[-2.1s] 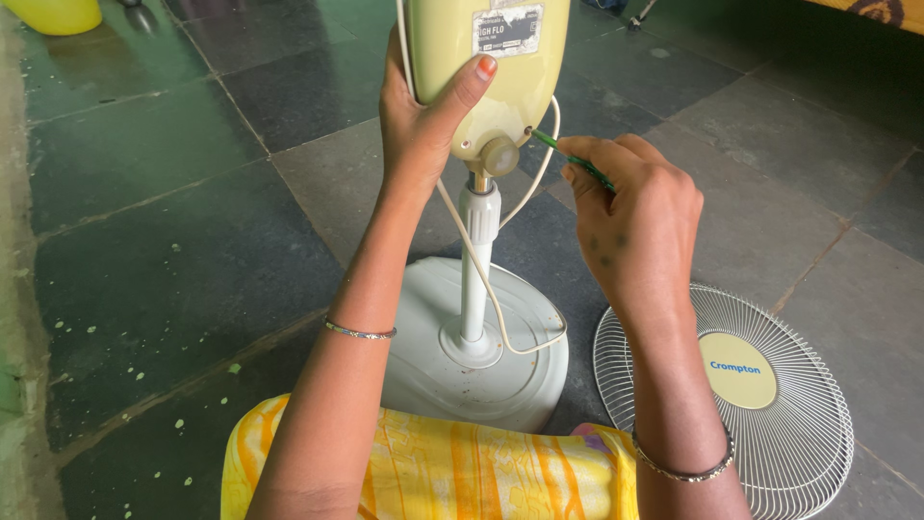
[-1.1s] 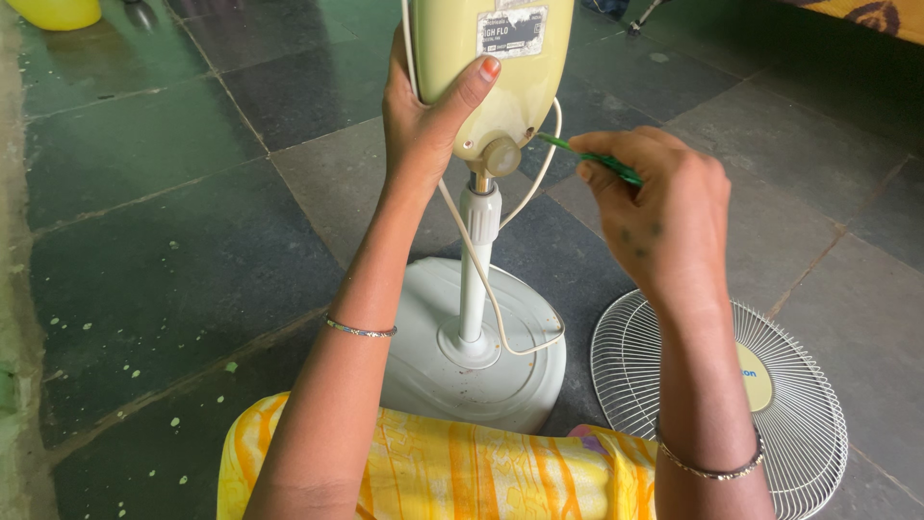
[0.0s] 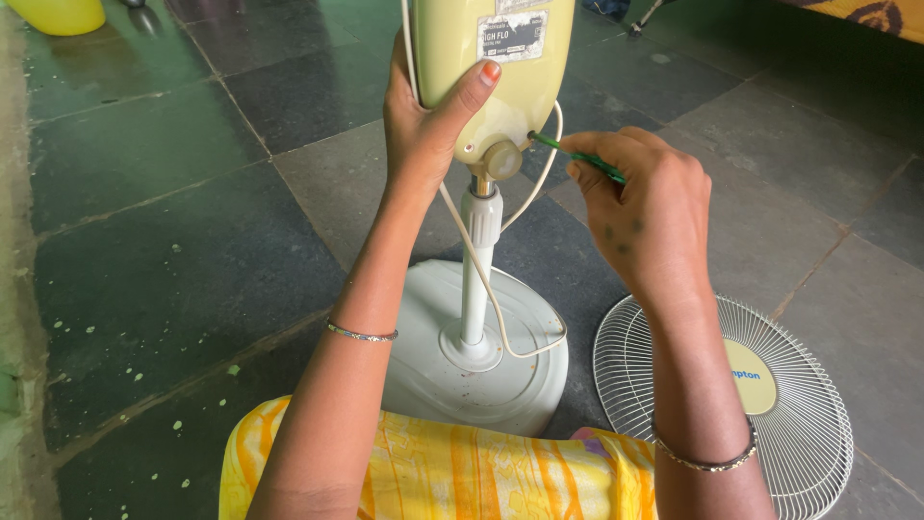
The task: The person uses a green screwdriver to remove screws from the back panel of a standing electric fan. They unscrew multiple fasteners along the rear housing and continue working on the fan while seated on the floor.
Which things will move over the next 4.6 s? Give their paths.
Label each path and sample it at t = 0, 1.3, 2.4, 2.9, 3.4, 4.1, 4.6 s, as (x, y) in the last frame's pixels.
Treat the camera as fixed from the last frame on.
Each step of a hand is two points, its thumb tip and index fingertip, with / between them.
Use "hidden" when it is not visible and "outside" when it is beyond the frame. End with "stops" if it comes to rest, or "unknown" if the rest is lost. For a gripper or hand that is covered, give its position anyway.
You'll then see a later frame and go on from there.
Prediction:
green screwdriver: (583, 157) (584, 159) (584, 186) (573, 171) (575, 172) (614, 212) (609, 228)
left hand: (489, 78)/(449, 18) (488, 78)/(452, 20) (485, 92)/(446, 33) (478, 83)/(441, 28) (476, 84)/(439, 36) (481, 90)/(445, 49) (469, 87)/(437, 52)
right hand: (574, 164)/(570, 142) (573, 165)/(569, 142) (574, 192)/(587, 177) (588, 192)/(582, 169) (579, 190)/(585, 162) (608, 226)/(619, 200) (603, 244)/(619, 219)

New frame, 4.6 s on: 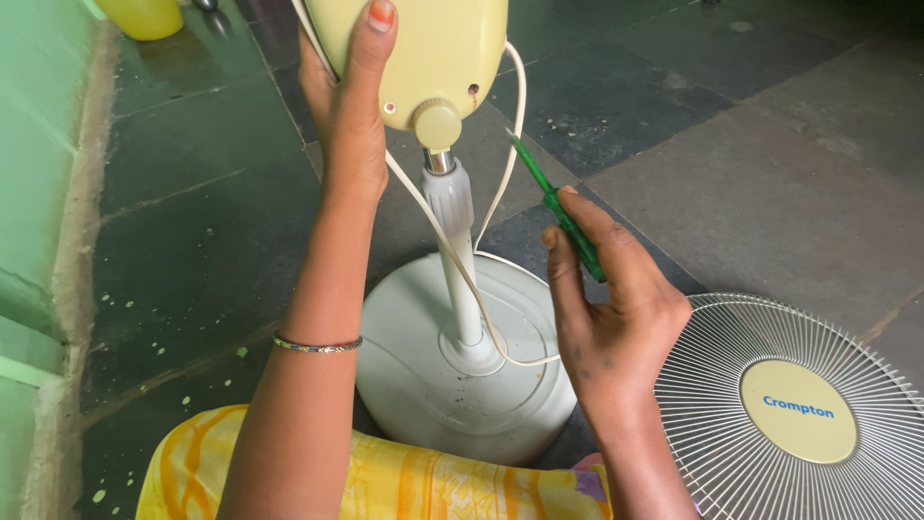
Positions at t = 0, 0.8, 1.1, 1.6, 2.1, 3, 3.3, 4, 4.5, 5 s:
green screwdriver: (560, 209) (519, 144) (494, 140) (444, 101) (500, 151) (538, 152) (605, 225) (601, 266) (624, 290) (484, 231)
left hand: (376, 24)/outside (376, 23)/outside (375, 24)/outside (367, 30)/outside (370, 30)/outside (368, 29)/outside (382, 70)/(346, 23) (512, 213)/(508, 178) (489, 262)/(483, 254) (391, 205)/(361, 173)
right hand: (553, 231)/(572, 198) (522, 175)/(530, 134) (502, 169)/(505, 132) (478, 142)/(456, 102) (530, 179)/(515, 142) (543, 165)/(551, 131) (649, 242)/(617, 226) (645, 276)/(607, 266) (663, 303)/(644, 294) (489, 257)/(501, 217)

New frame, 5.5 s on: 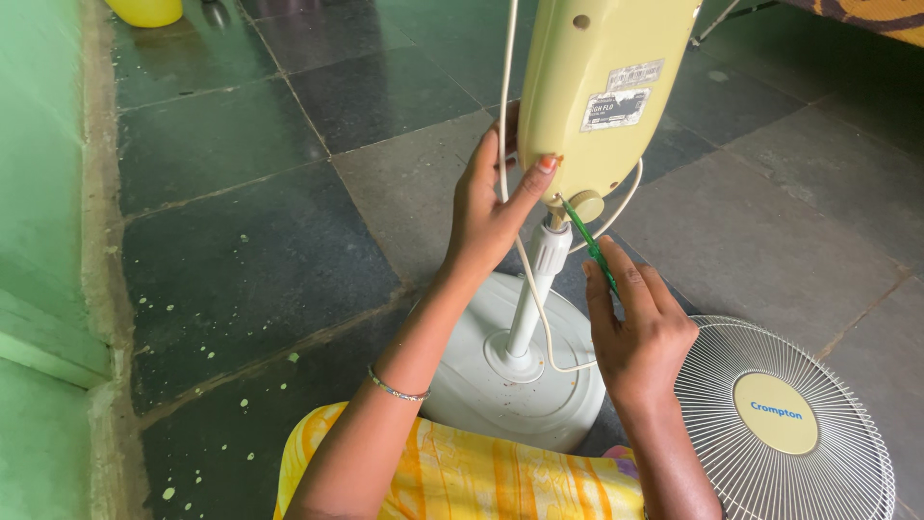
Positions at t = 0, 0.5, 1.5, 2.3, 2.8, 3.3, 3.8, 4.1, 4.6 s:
green screwdriver: (595, 250) (590, 252) (610, 266) (597, 258) (583, 264) (597, 275) (588, 256) (585, 246) (563, 215)
left hand: (552, 165)/(529, 104) (546, 169)/(527, 113) (503, 196)/(496, 186) (540, 182)/(526, 132) (537, 171)/(528, 130) (526, 168)/(520, 128) (527, 168)/(522, 132) (527, 169)/(525, 133) (527, 164)/(522, 126)
right hand: (592, 267)/(608, 241) (589, 269)/(599, 243) (600, 271)/(613, 246) (588, 263)/(600, 238) (575, 269)/(585, 249) (584, 277)/(600, 258) (579, 262)/(591, 239) (581, 253)/(592, 231) (564, 248)/(575, 223)

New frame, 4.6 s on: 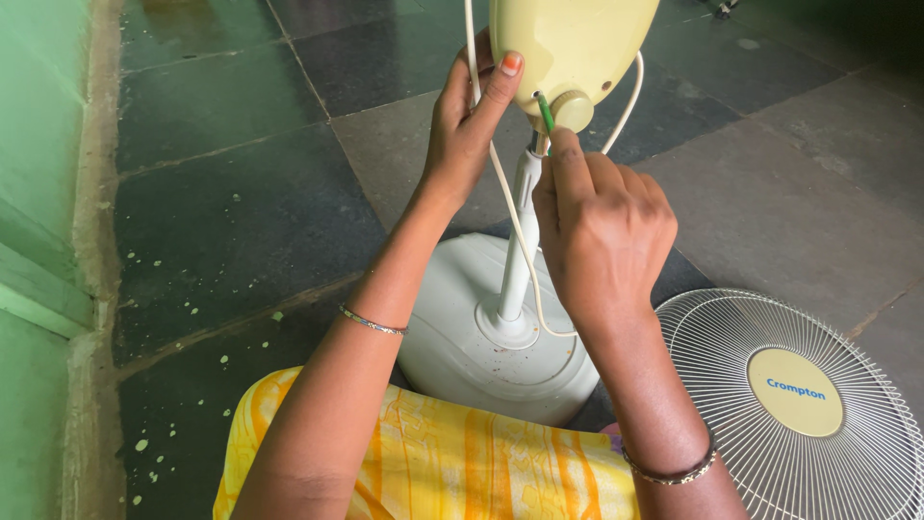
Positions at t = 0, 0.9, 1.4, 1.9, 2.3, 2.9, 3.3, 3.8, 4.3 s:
green screwdriver: (549, 123) (576, 148) (569, 151) (552, 126) (551, 146) (550, 157) (556, 159) (567, 166) (567, 173)
right hand: (549, 167)/(563, 132) (581, 150)/(587, 133) (564, 162)/(573, 133) (558, 162)/(565, 134) (556, 155)/(557, 132) (568, 157)/(531, 151) (578, 153)/(532, 137) (581, 180)/(561, 152) (554, 177)/(572, 142)

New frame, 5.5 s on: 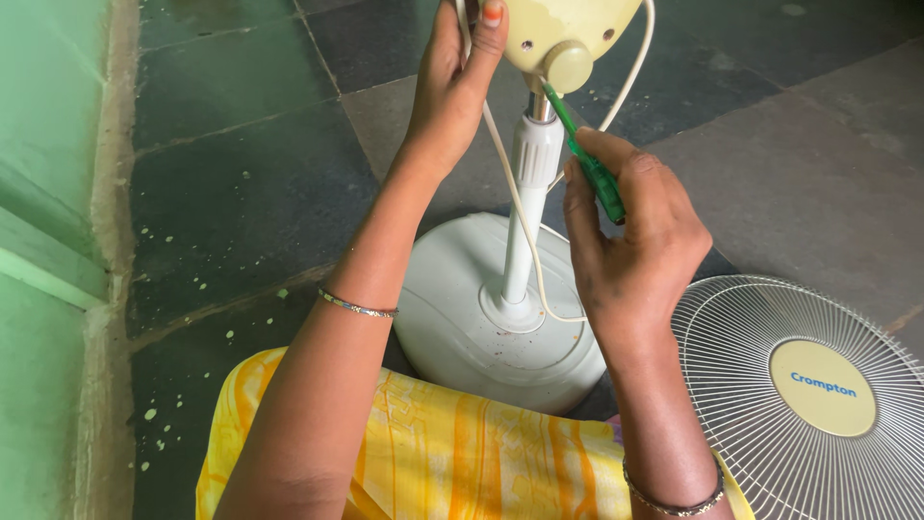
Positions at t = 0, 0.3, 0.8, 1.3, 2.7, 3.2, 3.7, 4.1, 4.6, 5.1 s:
green screwdriver: (586, 156) (581, 158) (564, 119) (532, 80) (565, 130) (561, 125) (522, 75) (535, 105) (615, 132) (550, 143)
right hand: (575, 172)/(591, 144) (572, 177)/(583, 150) (560, 153)/(577, 115) (528, 128)/(546, 86) (557, 147)/(571, 106) (552, 139)/(570, 96) (513, 137)/(528, 85) (516, 114)/(539, 68) (603, 138)/(616, 107) (533, 165)/(562, 108)

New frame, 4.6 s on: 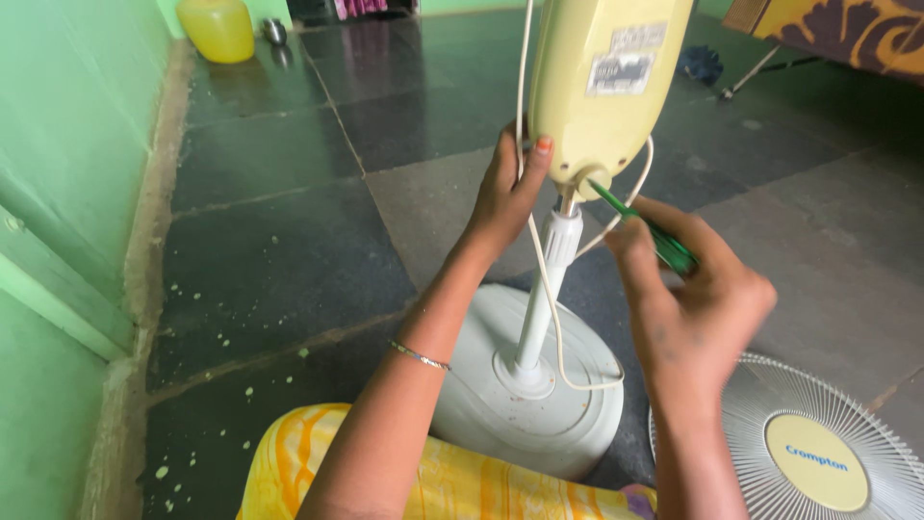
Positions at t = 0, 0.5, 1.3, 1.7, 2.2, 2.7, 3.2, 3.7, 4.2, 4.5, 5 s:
green screwdriver: (642, 225) (595, 229) (607, 226) (600, 224) (579, 214) (571, 222) (569, 202) (575, 218) (594, 221) (573, 206) (583, 245)
left hand: (545, 142)/(536, 111) (548, 148)/(538, 121) (549, 154)/(538, 123) (551, 153)/(540, 126) (570, 156)/(561, 112) (582, 146)/(564, 105) (578, 149)/(565, 103) (583, 153)/(567, 114) (580, 153)/(564, 116) stops
right hand: (635, 229)/(643, 210) (583, 242)/(604, 207) (598, 222)/(608, 203) (592, 232)/(600, 210) (574, 246)/(595, 235) (574, 224)/(557, 234) (592, 216)/(606, 228) (565, 230)/(571, 245) (640, 239)/(606, 193) (600, 252)/(596, 198) (597, 236)/(568, 246)

